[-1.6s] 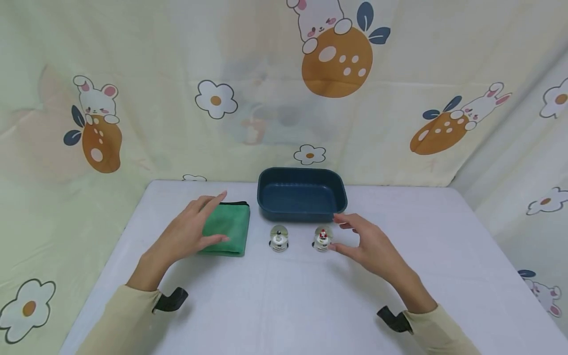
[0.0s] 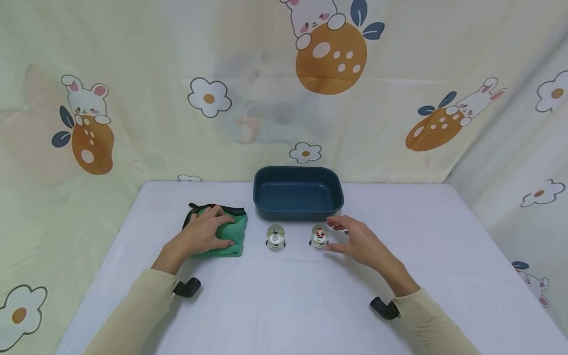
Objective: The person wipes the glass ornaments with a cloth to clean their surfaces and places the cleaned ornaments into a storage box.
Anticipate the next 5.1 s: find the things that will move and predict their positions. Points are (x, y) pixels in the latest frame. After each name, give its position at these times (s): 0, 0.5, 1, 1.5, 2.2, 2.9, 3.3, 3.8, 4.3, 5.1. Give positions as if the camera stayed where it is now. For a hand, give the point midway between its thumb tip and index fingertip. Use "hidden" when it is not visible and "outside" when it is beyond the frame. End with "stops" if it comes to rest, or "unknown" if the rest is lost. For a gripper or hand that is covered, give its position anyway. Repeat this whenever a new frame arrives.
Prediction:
green cloth with black trim: (219, 232) (219, 233) (215, 233) (213, 233) (216, 234) (221, 234) (225, 231) (237, 229) (253, 226) (268, 230)
Santa snow globe: (319, 238) (319, 238) (320, 236) (320, 236) (323, 236) (321, 228) (319, 225) (311, 219) (297, 219) (291, 218)
left hand: (246, 231) (242, 232) (234, 227) (231, 225) (234, 222) (237, 220) (241, 219) (252, 218) (264, 216) (284, 217)
right hand: (335, 232) (330, 233) (328, 235) (328, 236) (331, 235) (327, 230) (325, 227) (317, 222) (304, 221) (295, 219)

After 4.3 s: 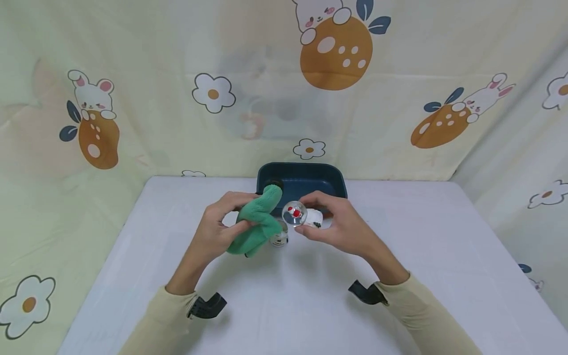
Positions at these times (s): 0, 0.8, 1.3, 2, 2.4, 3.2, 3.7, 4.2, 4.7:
green cloth with black trim: (257, 222) (271, 226) (265, 220) (267, 222) (265, 218) (266, 226) (266, 229) (267, 225) (265, 219)
Santa snow globe: (300, 215) (294, 214) (286, 205) (286, 206) (284, 205) (284, 208) (281, 210) (283, 208) (285, 206)
left hand: (267, 212) (287, 214) (279, 205) stops
right hand: (307, 218) (298, 216) (301, 206) (300, 204) (299, 202) (300, 211) (298, 214) (300, 208) (301, 204)

